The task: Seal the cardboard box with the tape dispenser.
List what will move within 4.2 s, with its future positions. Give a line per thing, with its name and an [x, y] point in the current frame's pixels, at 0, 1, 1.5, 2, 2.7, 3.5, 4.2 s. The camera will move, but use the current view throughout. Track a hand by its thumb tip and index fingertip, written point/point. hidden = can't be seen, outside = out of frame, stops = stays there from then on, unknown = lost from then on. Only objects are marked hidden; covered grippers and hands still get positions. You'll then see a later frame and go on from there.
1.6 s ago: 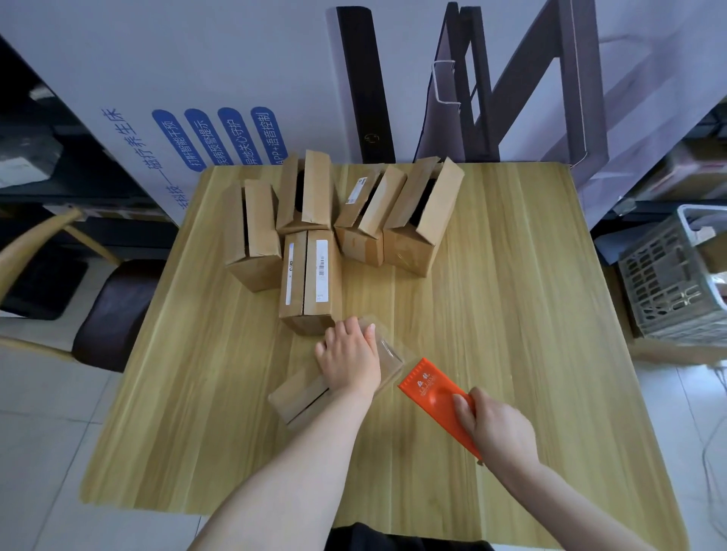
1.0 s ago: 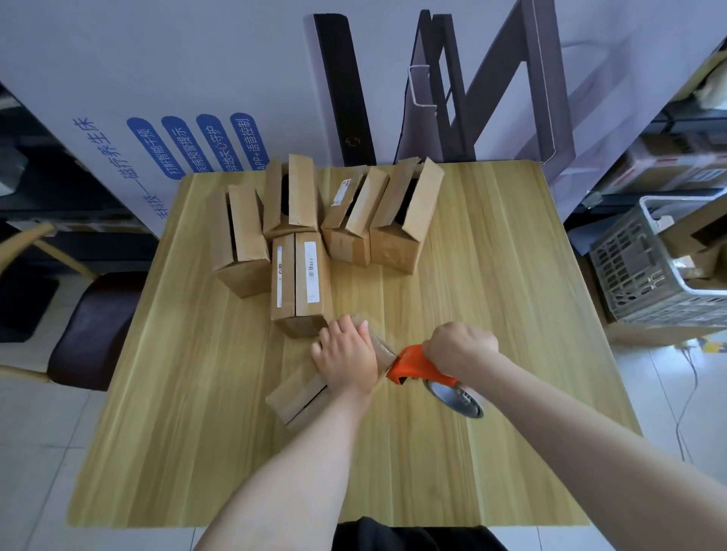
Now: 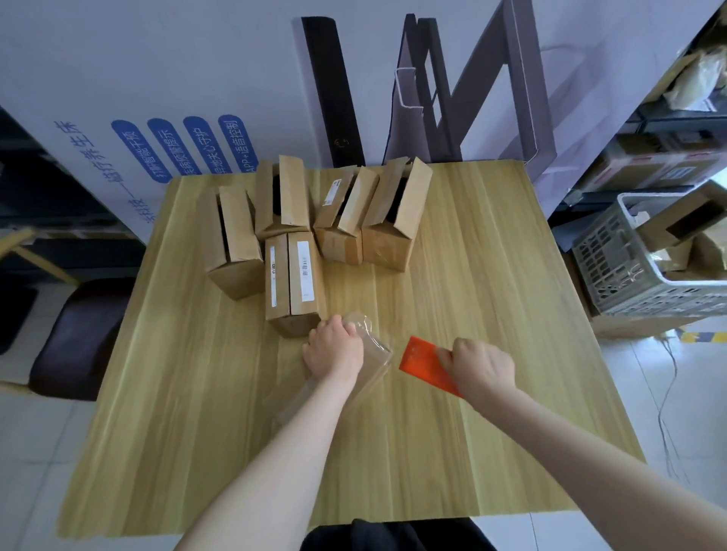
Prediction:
orange tape dispenser: [432, 366] [427, 357] [474, 338] [460, 349] [416, 328] [412, 338] [436, 353]
cardboard box with clear tape: [329, 377] [398, 396] [390, 379] [359, 374] [353, 380] stops
left hand: [342, 321]/[337, 321] [375, 329]/[373, 305] [349, 344]/[331, 316] [361, 339]/[348, 320] [360, 348]/[357, 329] [366, 348]/[354, 337] [368, 351]/[359, 341]
right hand: [445, 344]/[458, 364] [443, 348]/[454, 360] [495, 332]/[502, 353] [481, 346]/[487, 366] [422, 308]/[440, 331] [426, 319]/[440, 345] [439, 327]/[462, 352]

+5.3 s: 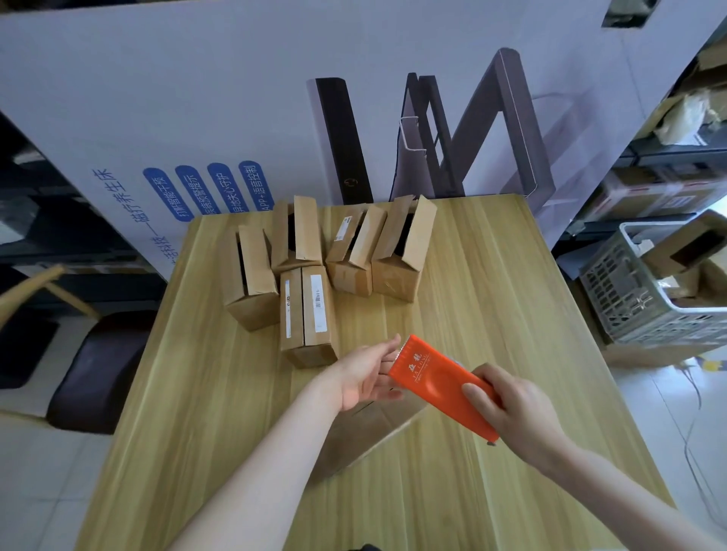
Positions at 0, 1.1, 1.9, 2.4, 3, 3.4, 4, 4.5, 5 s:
orange tape dispenser: [443, 386] [466, 409] [479, 442] [469, 436] [453, 416] [505, 460] [476, 372] [455, 350] [459, 355]
cardboard box with clear tape: [361, 426] [361, 426] [361, 426] [374, 414] [357, 404] [354, 403] [428, 395] [425, 400] [426, 404]
left hand: [404, 338]/[414, 363] [378, 328]/[380, 327] [391, 341]/[395, 345] [385, 351]/[391, 353] [388, 352]/[365, 335] [390, 352]/[368, 344] [382, 356]/[377, 337] [431, 403]/[419, 379] [399, 338]/[399, 335]
right hand: [466, 384]/[469, 393] [485, 409]/[495, 429] [498, 434]/[510, 454] [486, 430]/[499, 450] [469, 413]/[482, 427] [521, 452]/[536, 474] [491, 370]/[499, 385] [471, 349]/[479, 363] [478, 359]/[483, 373]

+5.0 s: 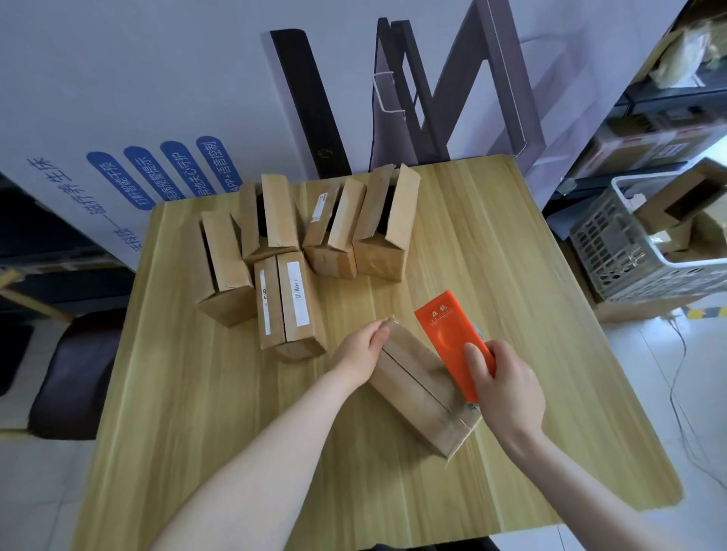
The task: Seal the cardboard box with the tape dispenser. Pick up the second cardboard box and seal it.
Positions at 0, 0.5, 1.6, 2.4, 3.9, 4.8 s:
orange tape dispenser: [453, 341] [472, 328] [514, 268] [482, 235] [445, 367] [437, 413]
cardboard box with clear tape: [420, 390] [414, 365] [445, 268] [448, 218] stops
plain brown cardboard box: [386, 223] [386, 223] [386, 223] [396, 217] [383, 468] [383, 468]
left hand: [387, 325]/[388, 320] [362, 333]/[342, 316] [425, 276]/[423, 284] [376, 248]/[378, 250] [355, 314]/[365, 311] [382, 359]/[388, 365]
right hand: [474, 345]/[479, 358] [492, 334]/[492, 346] [534, 274]/[531, 287] [500, 237]/[498, 249] [472, 369]/[474, 381] [465, 419]/[465, 404]

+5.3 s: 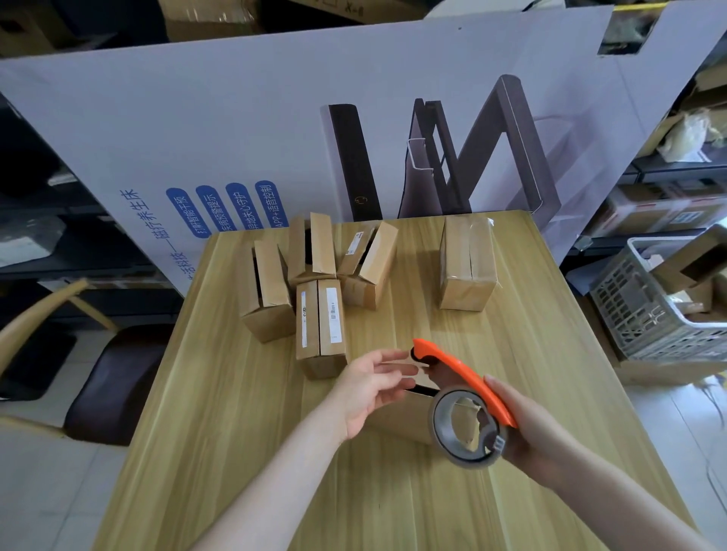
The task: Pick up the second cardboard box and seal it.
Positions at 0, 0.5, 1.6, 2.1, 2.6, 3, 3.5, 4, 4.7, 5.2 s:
orange tape dispenser: [466, 403] [467, 401] [451, 414] [448, 408] [449, 385] [456, 390] [434, 401] [419, 387] [446, 393] [439, 395]
plain brown cardboard box: [409, 411] [409, 411] [409, 411] [409, 411] [409, 411] [409, 411] [409, 411] [409, 411] [409, 411] [399, 389]
left hand: [401, 376]/[410, 357] [408, 367]/[411, 366] [364, 368]/[375, 370] [387, 357]/[380, 362] [375, 342]/[411, 380] [392, 356]/[392, 361] [364, 377]/[366, 378] [321, 364]/[325, 369] [339, 388]/[342, 389] [353, 402]/[358, 392]
right hand: [480, 380]/[465, 401] [478, 384]/[472, 400] [464, 398]/[474, 421] [459, 390]/[474, 411] [464, 367]/[472, 391] [469, 370]/[476, 393] [440, 386]/[455, 400] [425, 372]/[442, 384] [447, 374]/[470, 384] [443, 375]/[461, 382]

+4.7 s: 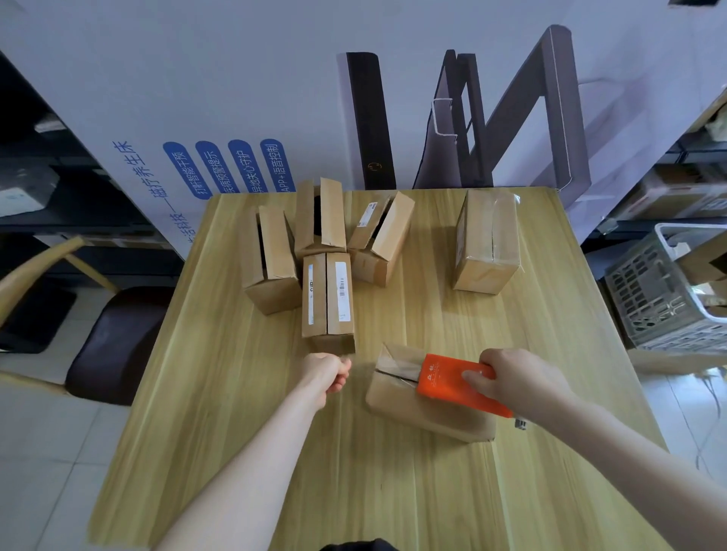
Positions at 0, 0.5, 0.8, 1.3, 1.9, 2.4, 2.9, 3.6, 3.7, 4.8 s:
orange tape dispenser: [462, 384] [454, 385] [452, 385] [467, 386] [532, 414] [569, 430] [510, 413] [513, 417] [506, 411] [525, 380]
plain brown cardboard box: [427, 398] [421, 389] [424, 388] [444, 394] [469, 393] [479, 396] [446, 386] [431, 382] [425, 382] [421, 439]
left hand: [346, 369]/[349, 370] [360, 384]/[365, 374] [381, 356]/[383, 359] [394, 339]/[384, 337] [398, 339]/[389, 345] [398, 339]/[388, 347] [442, 354]/[424, 330] [457, 361]/[430, 348] [452, 361]/[428, 358] [441, 376]/[436, 354]
right hand: [465, 365]/[488, 377] [460, 366]/[477, 373] [457, 368]/[475, 374] [471, 372]/[488, 381] [543, 409]/[558, 419] [580, 425]/[592, 434] [518, 404]/[530, 413] [521, 406]/[531, 415] [510, 395]/[527, 406] [541, 366]/[552, 388]

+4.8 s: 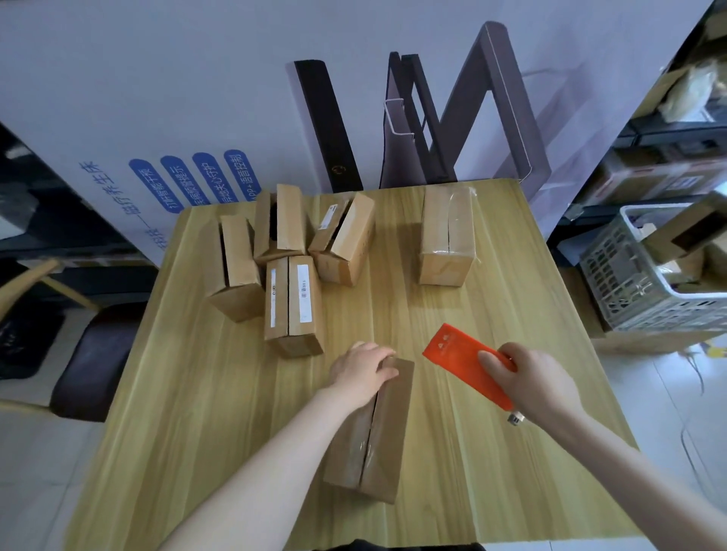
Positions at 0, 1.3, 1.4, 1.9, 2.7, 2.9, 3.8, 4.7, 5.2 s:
orange tape dispenser: [470, 366] [416, 377] [412, 372] [449, 383] [469, 365] [465, 366] [490, 417] [480, 351] [491, 340]
plain brown cardboard box: [371, 429] [369, 427] [369, 427] [369, 427] [369, 427] [369, 427] [374, 422] [432, 409] [432, 394]
left hand: [398, 368]/[395, 348] [365, 332]/[370, 337] [361, 329]/[367, 336] [322, 339]/[335, 337] [347, 343]/[353, 350] [347, 344]/[354, 348] [357, 341]/[356, 364] [413, 359]/[406, 323] [417, 363]/[417, 322]
right hand: [483, 350]/[496, 371] [435, 372]/[440, 382] [431, 369]/[437, 379] [464, 375]/[471, 387] [470, 352]/[487, 363] [465, 353]/[482, 364] [487, 403]/[500, 401] [490, 345]/[505, 353] [503, 336]/[513, 341]

